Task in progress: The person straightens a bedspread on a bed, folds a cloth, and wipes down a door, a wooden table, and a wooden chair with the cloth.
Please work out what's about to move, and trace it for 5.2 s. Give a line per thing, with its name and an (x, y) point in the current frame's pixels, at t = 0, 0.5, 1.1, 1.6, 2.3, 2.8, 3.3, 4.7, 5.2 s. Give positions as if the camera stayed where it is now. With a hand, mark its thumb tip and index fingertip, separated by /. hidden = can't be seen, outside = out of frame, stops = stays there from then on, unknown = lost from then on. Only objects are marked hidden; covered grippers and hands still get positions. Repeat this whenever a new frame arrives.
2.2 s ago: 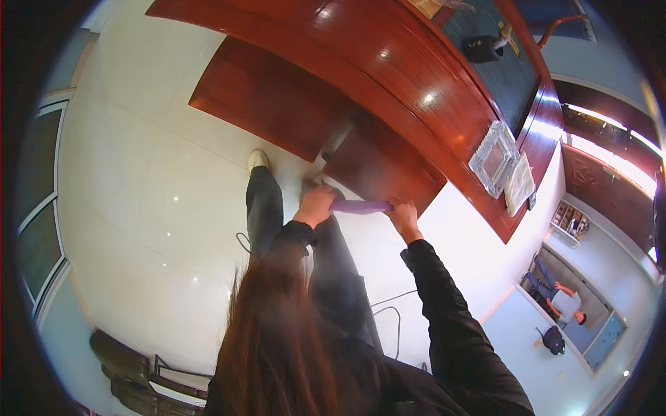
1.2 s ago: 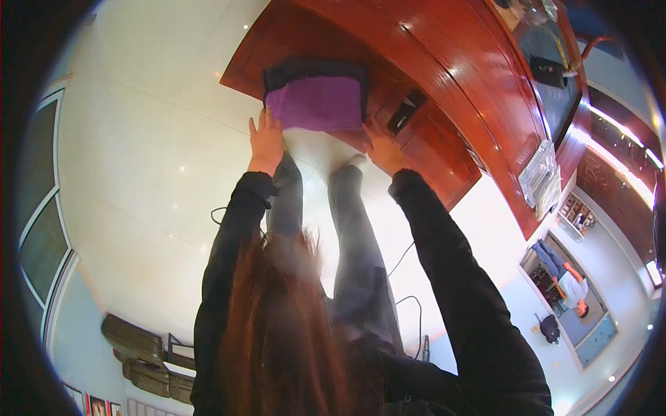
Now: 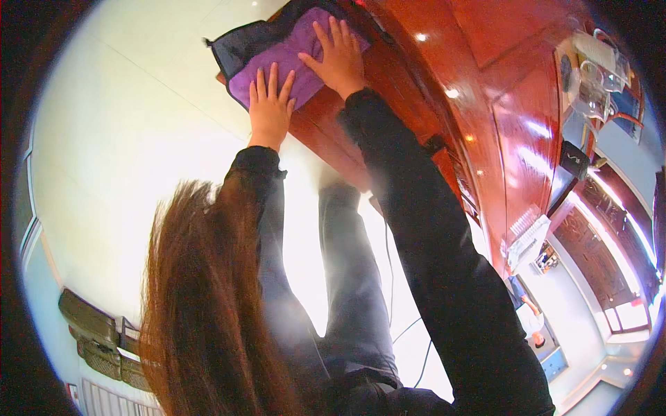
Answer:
purple and dark gray cloth: (288, 56) (374, 151) (342, 140) (274, 76) (378, 165) (414, 231) (400, 194) (425, 239) (413, 194)
left hand: (292, 95)/(293, 67) (374, 181)/(382, 164) (311, 164)/(333, 148) (259, 121)/(264, 89) (372, 183)/(381, 172) (405, 245)/(411, 237) (385, 218)/(393, 208) (413, 259)/(419, 248) (401, 205)/(412, 192)
right hand: (297, 52)/(315, 18) (386, 163)/(400, 140) (338, 161)/(351, 137) (272, 117)/(283, 77) (400, 180)/(396, 167) (415, 249)/(426, 234) (404, 203)/(414, 183) (427, 248)/(433, 234) (422, 186)/(433, 167)

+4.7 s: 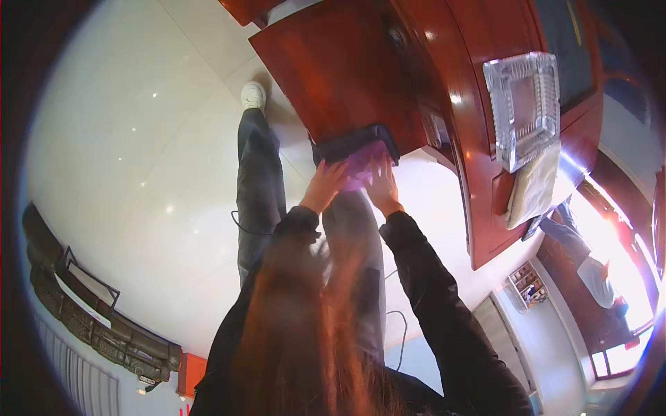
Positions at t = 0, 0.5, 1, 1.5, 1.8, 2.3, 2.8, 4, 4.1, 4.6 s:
purple and dark gray cloth: (358, 157) (331, 62) (333, 43) (351, 136) (282, 177) (84, 245) hidden hidden hidden hidden
left hand: (338, 188)/(348, 169) (311, 71)/(328, 57) (323, 84)/(332, 54) (359, 155)/(358, 145) (264, 150)/(261, 150) (89, 263)/(81, 233) unknown
right hand: (363, 176)/(371, 151) (347, 58)/(360, 33) (347, 54)/(362, 30) (352, 172)/(367, 154) (293, 160)/(295, 163) (67, 239)/(81, 209) unknown

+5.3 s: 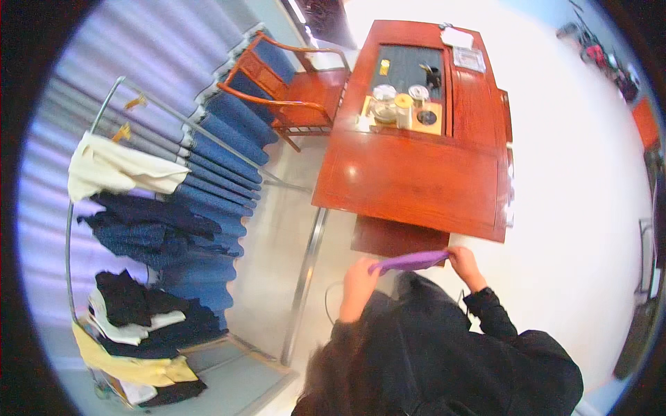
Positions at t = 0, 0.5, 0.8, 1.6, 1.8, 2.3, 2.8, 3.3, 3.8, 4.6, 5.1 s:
purple and dark gray cloth: (411, 261) (390, 254) (366, 265) (381, 244) (383, 249) (382, 238) (401, 230) (434, 241) (421, 252) (358, 236) (398, 238)
left hand: (378, 265)/(376, 260) (357, 255)/(363, 251) (338, 248)/(342, 249) (349, 244)/(355, 244) (354, 246)/(358, 245) (372, 227)/(371, 216) (387, 228)/(384, 213) (424, 232)/(425, 216) (417, 238)/(421, 224) (351, 251)/(349, 238) (391, 237)/(391, 230)
right hand: (451, 251)/(446, 247) (432, 260)/(430, 255) (396, 279)/(396, 280) (405, 261)/(404, 258) (408, 265)/(407, 263) (388, 238)/(391, 228) (407, 234)/(412, 222) (431, 247)/(443, 241) (411, 251)/(422, 247) (366, 239)/(365, 228) (416, 230)/(419, 222)

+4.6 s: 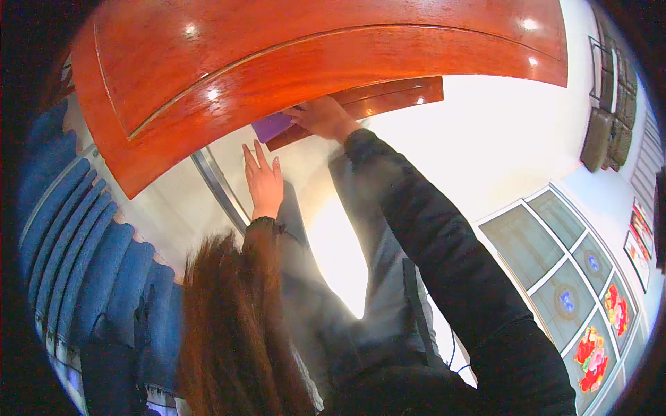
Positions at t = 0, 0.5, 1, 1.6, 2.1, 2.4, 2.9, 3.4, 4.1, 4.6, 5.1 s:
purple and dark gray cloth: (274, 126) (352, 85) (419, 62) (384, 99) (259, 149) (226, 228) (168, 348) (80, 338) hidden hidden hidden
left hand: (277, 156)/(257, 138) (336, 88)/(325, 73) (404, 74)/(401, 53) (372, 125)/(376, 108) (250, 177)/(252, 158) (236, 235)/(217, 212) (174, 353)/(158, 337) (83, 359)/(69, 345) unknown
right hand: (292, 120)/(276, 101) (383, 59)/(380, 41) (420, 76)/(428, 58) (382, 125)/(403, 101) (274, 154)/(273, 143) (224, 231)/(224, 213) (171, 357)/(161, 338) (73, 317)/(63, 301) unknown

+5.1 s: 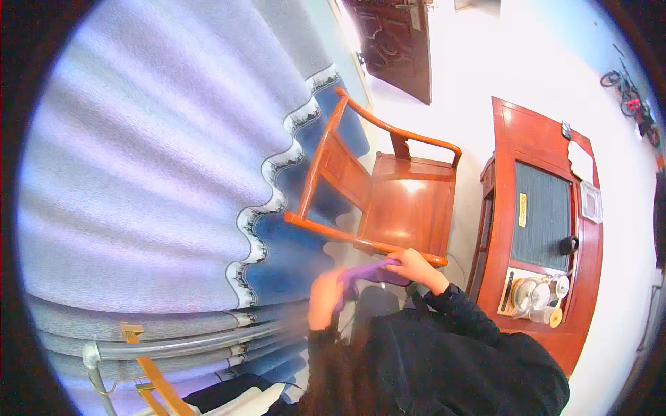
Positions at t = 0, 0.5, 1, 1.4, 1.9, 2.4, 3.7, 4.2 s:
purple and dark gray cloth: (368, 274) (362, 217) (312, 202) (328, 192) (350, 130) (348, 123) (320, 188) (326, 164)
left hand: (341, 277)/(345, 265) (338, 205)/(335, 196) (291, 194)/(290, 195) (315, 179)/(315, 177) (336, 122)/(336, 124) (337, 115)/(336, 117) (315, 187)/(312, 193) (327, 156)/(322, 166)
right hand: (386, 267)/(386, 262) (388, 213)/(392, 210) (328, 190)/(339, 191) (339, 183)/(349, 186) (357, 123)/(362, 123) (350, 112)/(360, 124) (319, 185)/(328, 192) (326, 164)/(335, 170)

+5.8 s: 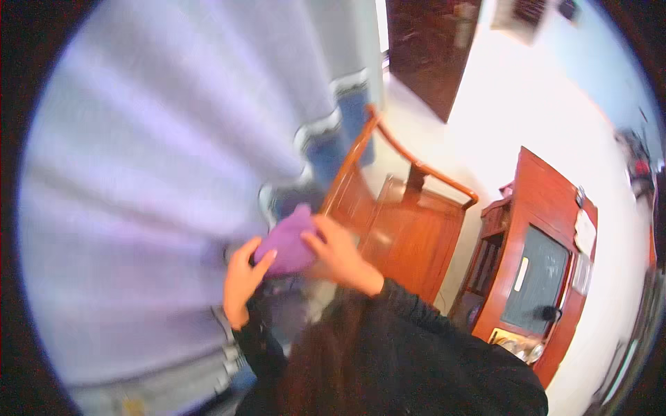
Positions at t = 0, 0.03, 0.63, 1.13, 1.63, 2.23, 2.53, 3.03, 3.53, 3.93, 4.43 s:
purple and dark gray cloth: (287, 244) (284, 246) (286, 291) (280, 266) (282, 263) (375, 301) (393, 308) (319, 291) (371, 306) (419, 318) (366, 309)
left hand: (267, 252)/(260, 252) (272, 254)/(264, 254) (277, 303)/(272, 301) (297, 260)/(297, 256) (296, 266)/(293, 260) (362, 310)/(360, 307) (382, 316)/(379, 314) (305, 297)/(298, 293) (364, 314)/(360, 311) (420, 327)/(418, 325) (352, 315)/(347, 314)
right hand: (297, 237)/(304, 223) (301, 237)/(307, 223) (300, 281)/(297, 266) (287, 268)/(283, 257) (282, 274)/(274, 257) (383, 286)/(381, 279) (398, 307)/(400, 291) (332, 283)/(334, 265) (385, 295)/(384, 291) (420, 303)/(420, 300) (381, 297)/(382, 286)

